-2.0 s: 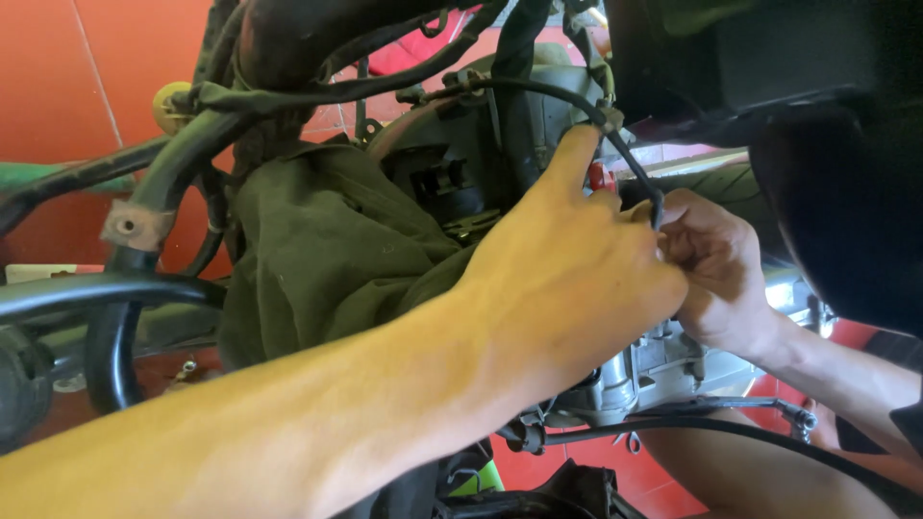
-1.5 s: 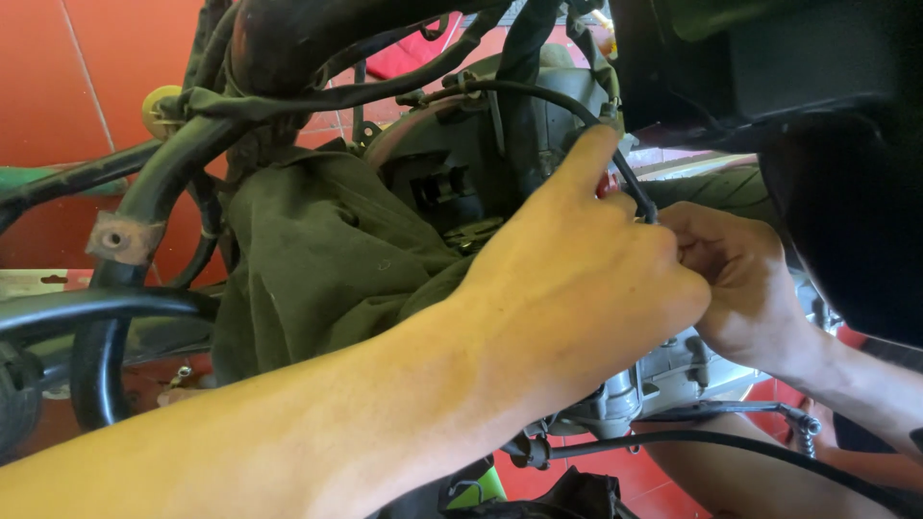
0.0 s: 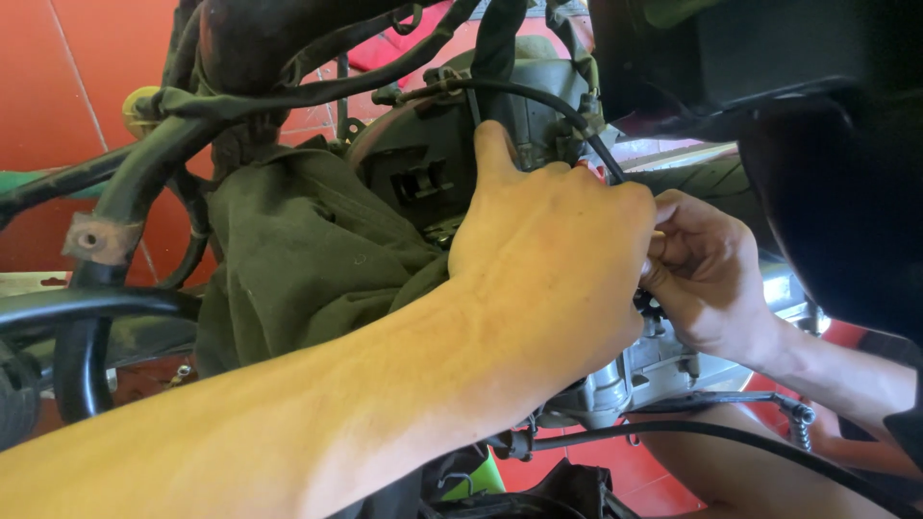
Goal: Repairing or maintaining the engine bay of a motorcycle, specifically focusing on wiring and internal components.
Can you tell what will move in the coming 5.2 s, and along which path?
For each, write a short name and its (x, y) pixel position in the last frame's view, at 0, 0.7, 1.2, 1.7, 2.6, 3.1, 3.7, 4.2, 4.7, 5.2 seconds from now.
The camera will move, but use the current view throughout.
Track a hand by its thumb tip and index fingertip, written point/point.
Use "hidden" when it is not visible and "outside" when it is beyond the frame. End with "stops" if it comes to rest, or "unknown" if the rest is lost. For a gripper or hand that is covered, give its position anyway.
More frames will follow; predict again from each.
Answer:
black fuel hose with metal clamp and end fitting: (586, 128) (580, 131) (582, 129) (581, 126) (583, 130) (579, 132) (578, 133) (578, 137) (571, 136) (574, 144)
left hand: (601, 285)/(596, 272) (582, 269)/(584, 263) (604, 249)/(602, 263) (601, 250)/(595, 270) (583, 262)/(584, 270) (580, 266)/(575, 269) (572, 273)/(583, 277) (574, 274)/(571, 273) (570, 274)/(571, 274) (591, 275)/(588, 261)

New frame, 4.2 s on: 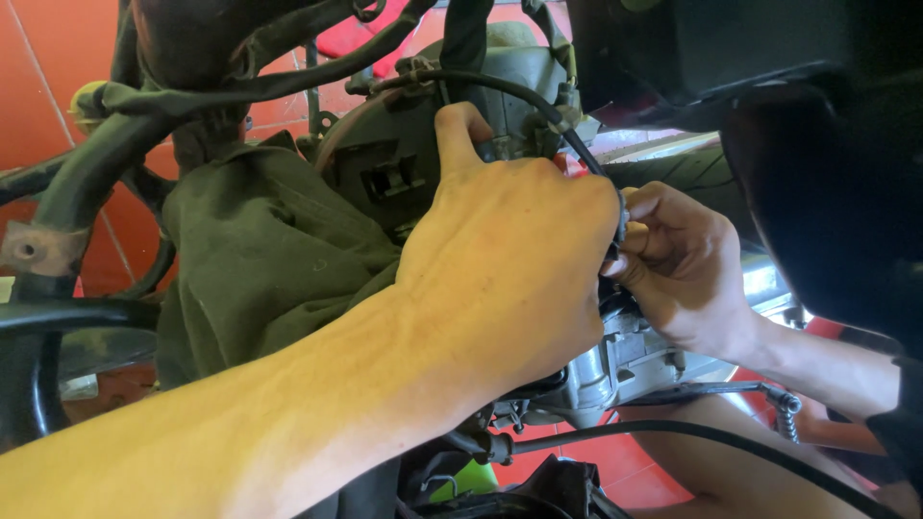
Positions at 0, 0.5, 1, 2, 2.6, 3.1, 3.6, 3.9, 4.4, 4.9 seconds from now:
black fuel hose with metal clamp and end fitting: (562, 125) (555, 124) (558, 132) (555, 131) (552, 126) (560, 96) (563, 103) (552, 101) (566, 116) (568, 112)
left hand: (558, 269)/(554, 268) (553, 269)/(554, 269) (574, 269)/(571, 254) (563, 274)/(554, 256) (559, 280)/(563, 260) (593, 268)/(593, 225) (528, 240)/(580, 231) (532, 235)/(559, 240) (556, 256)/(577, 241) (566, 260)/(570, 237)
right hand: (606, 268)/(612, 228) (608, 268)/(609, 225) (602, 273)/(604, 234) (605, 273)/(608, 230) (603, 263)/(601, 225) (620, 229)/(612, 199) (609, 234)/(610, 207) (605, 241)/(598, 214) stops

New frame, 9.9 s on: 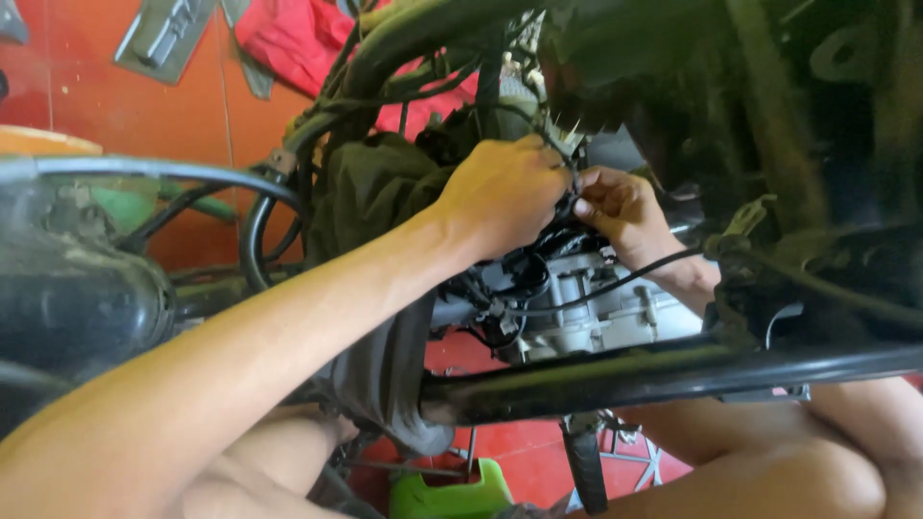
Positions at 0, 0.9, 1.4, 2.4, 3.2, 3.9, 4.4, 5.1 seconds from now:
black fuel hose with metal clamp and end fitting: (537, 124) (535, 123) (532, 122) (516, 121) (541, 140) (526, 121) stops
left hand: (540, 197)/(546, 187) (552, 203)/(543, 213) (558, 206)/(553, 211) (549, 180)/(548, 179) (548, 208)/(543, 201) (556, 210)/(542, 221) (553, 212)/(543, 219) (557, 185)/(555, 176)
right hand: (575, 204)/(567, 195) (578, 223)/(568, 193) (582, 223)/(572, 192) (568, 220)/(562, 195) (577, 213)/(573, 203) (566, 207)/(569, 200) (569, 206)/(574, 203) (575, 201)/(574, 208)

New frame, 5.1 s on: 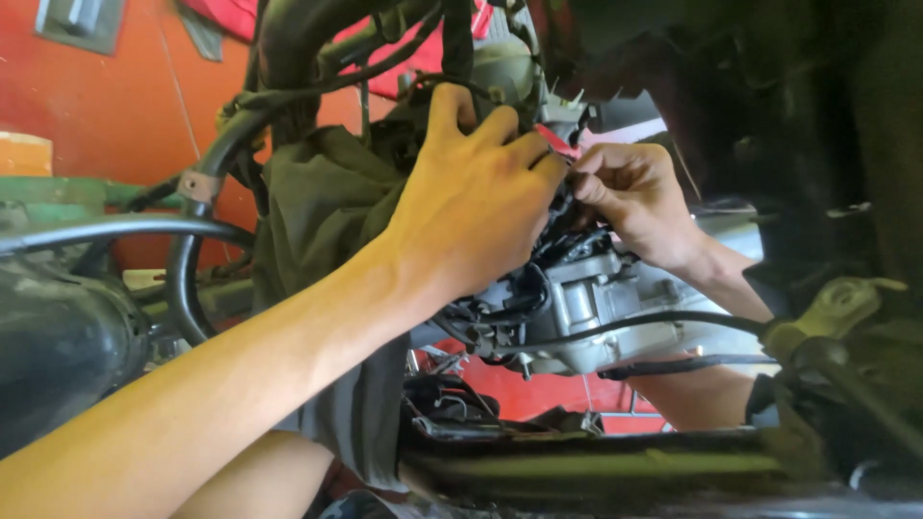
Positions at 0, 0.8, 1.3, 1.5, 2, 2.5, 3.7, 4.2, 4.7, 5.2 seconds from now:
black fuel hose with metal clamp and end fitting: (495, 98) (465, 88) (489, 107) (486, 106) (485, 104) (465, 96) (463, 104) (467, 101) stops
left hand: (544, 180)/(541, 170) (530, 162)/(538, 140) (510, 203)/(535, 177) (537, 185)/(547, 171) (536, 197)/(545, 184) (493, 158)/(520, 117) (519, 144)/(528, 119) (517, 171)/(535, 146) (519, 193)/(527, 178) (523, 196)/(532, 185)
right hand: (572, 189)/(572, 195) (571, 206)/(564, 188) (567, 227)/(556, 192) (567, 222)/(563, 201) (563, 218)/(559, 197) (567, 223)/(554, 186) (585, 193)/(576, 158) (558, 239)/(540, 194) (545, 237)/(540, 202) (553, 229)/(542, 189)

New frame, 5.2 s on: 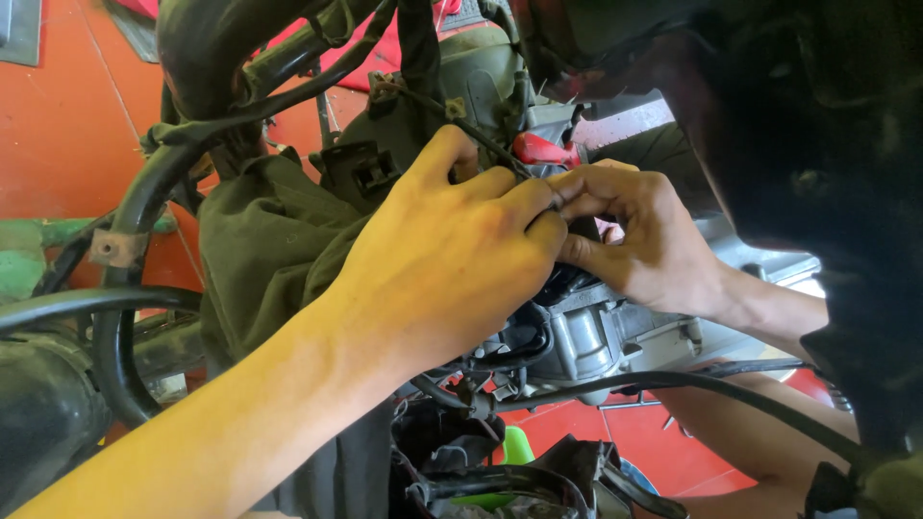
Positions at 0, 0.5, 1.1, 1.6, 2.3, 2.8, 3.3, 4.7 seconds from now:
left hand: (524, 228)/(534, 215) (526, 215)/(519, 225) (523, 225)/(527, 225) (526, 217)/(528, 213) (527, 206)/(529, 205) (521, 215)/(526, 215) (531, 250)/(542, 191) (514, 232)/(504, 239)
right hand: (559, 253)/(544, 207) (554, 252)/(554, 220) (555, 253)/(542, 216) (561, 254)/(542, 209) (565, 249)/(543, 217) (555, 251)/(542, 220) (553, 255)/(536, 217) (558, 259)/(524, 228)

